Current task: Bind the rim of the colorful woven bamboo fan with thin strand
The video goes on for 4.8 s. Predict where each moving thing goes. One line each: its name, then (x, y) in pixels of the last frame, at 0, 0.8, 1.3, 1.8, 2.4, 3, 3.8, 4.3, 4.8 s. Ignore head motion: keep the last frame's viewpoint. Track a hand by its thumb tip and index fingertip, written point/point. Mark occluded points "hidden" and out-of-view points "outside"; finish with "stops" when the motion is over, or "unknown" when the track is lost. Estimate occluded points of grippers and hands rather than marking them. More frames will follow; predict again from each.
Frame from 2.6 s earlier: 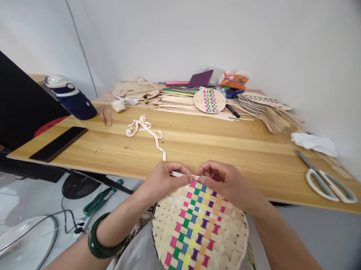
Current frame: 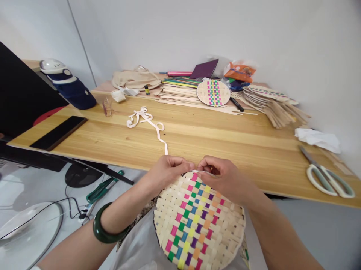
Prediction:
colorful woven bamboo fan: (199, 222) (199, 221) (199, 221) (200, 223) (197, 219) (199, 211) (191, 189) (189, 219) (188, 219)
white edging ribbon: (149, 122) (148, 122) (149, 122) (150, 122) (147, 122) (139, 118) (138, 120) (139, 122) (140, 123)
left hand: (198, 167)/(187, 178) (195, 171)/(194, 175) (196, 170)/(196, 174) (199, 172)/(196, 174) (196, 168)/(192, 174) (191, 158)/(188, 164) (191, 147)/(186, 152) (190, 165)/(192, 162) (191, 165)/(188, 168)
right hand: (201, 174)/(203, 177) (204, 168)/(202, 171) (201, 172)/(203, 176) (202, 171)/(204, 176) (243, 155)/(238, 153) (287, 162)/(287, 164) (218, 163)/(216, 167) (213, 184)/(208, 187) (212, 183)/(208, 185)

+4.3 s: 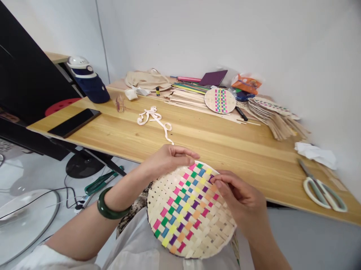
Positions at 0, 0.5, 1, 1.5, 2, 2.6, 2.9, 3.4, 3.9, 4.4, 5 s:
colorful woven bamboo fan: (193, 210) (192, 210) (192, 207) (193, 212) (197, 214) (197, 214) (196, 213) (197, 213) (196, 213) (197, 213) (201, 213)
left hand: (197, 162)/(198, 161) (198, 163)/(194, 165) (198, 163)/(195, 165) (198, 165)/(195, 169) (202, 167)/(201, 171) (202, 168)/(199, 172) (202, 168)/(200, 171) (204, 166)/(199, 169) (202, 165)/(200, 167) (202, 167)/(201, 168) (204, 168)/(204, 169)
right hand: (217, 181)/(212, 184) (216, 180)/(212, 182) (216, 179)/(212, 182) (232, 171)/(227, 172) (209, 171)/(203, 172) (213, 169)/(207, 170) (222, 173)/(216, 174) (217, 180)/(206, 179) (214, 164)/(208, 164) (210, 176)/(203, 171) (208, 172)/(202, 173)

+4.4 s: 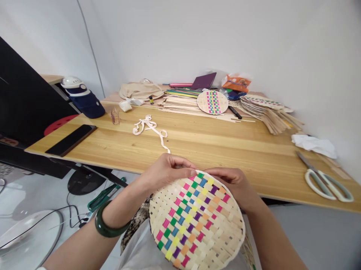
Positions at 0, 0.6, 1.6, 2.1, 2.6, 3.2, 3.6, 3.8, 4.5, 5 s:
colorful woven bamboo fan: (197, 221) (200, 220) (197, 209) (167, 161) (180, 192) (178, 196) (177, 194) (178, 194) (181, 197) (175, 191)
white edging ribbon: (152, 127) (152, 127) (151, 124) (134, 115) (139, 122) (141, 123) stops
left hand: (198, 173)/(197, 173) (200, 173)/(200, 174) (201, 171)/(198, 170) (162, 126)/(160, 131) (177, 148)/(175, 153) (186, 154)/(181, 159) (186, 154)/(182, 159) (184, 155)/(181, 160) (185, 154)/(181, 159) (183, 159)/(183, 163)
right hand: (206, 181)/(199, 176) (204, 177)/(199, 178) (201, 163)/(198, 168) unknown

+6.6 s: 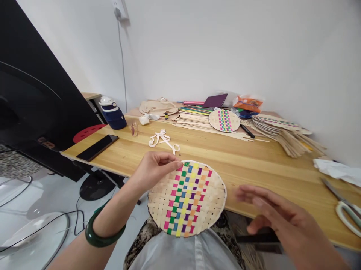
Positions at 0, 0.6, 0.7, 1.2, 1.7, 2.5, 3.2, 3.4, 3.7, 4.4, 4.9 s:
colorful woven bamboo fan: (187, 199) (201, 225) (201, 225) (200, 220) (203, 230) (208, 240) (208, 241) (209, 240) (210, 241) (211, 244) (211, 245)
left hand: (185, 164)/(183, 168) (207, 192)/(206, 196) (206, 192)/(206, 195) (198, 174)/(195, 177) (201, 181)/(198, 184) (210, 191)/(209, 192) (211, 192)/(210, 193) (210, 193)/(209, 193) (209, 192)/(208, 193) (211, 196)/(210, 196) (209, 195)/(210, 197)
right hand: (252, 200)/(241, 189) (211, 187)/(210, 194) (210, 185)/(210, 189) (256, 165)/(256, 169) unknown

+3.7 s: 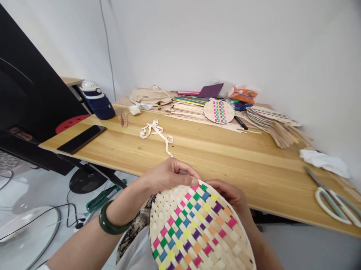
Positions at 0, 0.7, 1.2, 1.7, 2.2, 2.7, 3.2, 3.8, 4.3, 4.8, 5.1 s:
colorful woven bamboo fan: (200, 231) (201, 234) (201, 235) (201, 236) (201, 237) (202, 238) (203, 237) (204, 238) (205, 235) (197, 215) (193, 207)
left hand: (201, 184)/(200, 184) (202, 187)/(202, 187) (201, 186)/(202, 188) (203, 189)/(204, 190) (202, 189)/(203, 191) (203, 189)/(205, 190) (202, 187)/(204, 187) (205, 189)/(206, 188) (206, 184)/(206, 185) (201, 168)/(197, 172) (202, 166)/(200, 169)
right hand: (205, 194)/(200, 189) (206, 197)/(199, 189) (208, 204)/(198, 187) (213, 193)/(201, 190) (215, 197)/(201, 191) (213, 191)/(207, 196) (210, 191)/(204, 193) (211, 193)/(204, 192) (213, 194)/(211, 189) (225, 169)/(220, 168) (204, 162)/(199, 167)

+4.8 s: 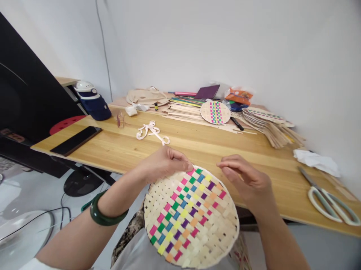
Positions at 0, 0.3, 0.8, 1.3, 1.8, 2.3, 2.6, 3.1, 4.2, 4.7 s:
colorful woven bamboo fan: (192, 217) (188, 208) (178, 195) (176, 204) (177, 212) (172, 205) (174, 212) (179, 204) (191, 218) (188, 208)
thin binding strand: hidden hidden hidden hidden hidden hidden hidden (193, 183) (204, 178) hidden
white edging ribbon: (153, 131) (151, 130) (144, 131) (143, 133) (145, 132) (146, 132) (146, 132) (147, 133) (150, 135) (146, 132)
left hand: (196, 169)/(192, 173) (197, 167)/(195, 170) (177, 157)/(176, 163) (175, 162)/(174, 169) (184, 168)/(181, 173) (181, 172)/(182, 178) (182, 177)/(187, 181) (184, 174)/(187, 180) (194, 189)/(194, 192) (183, 170)/(181, 174)
right hand: (220, 170)/(215, 169) (199, 163)/(194, 169) unknown

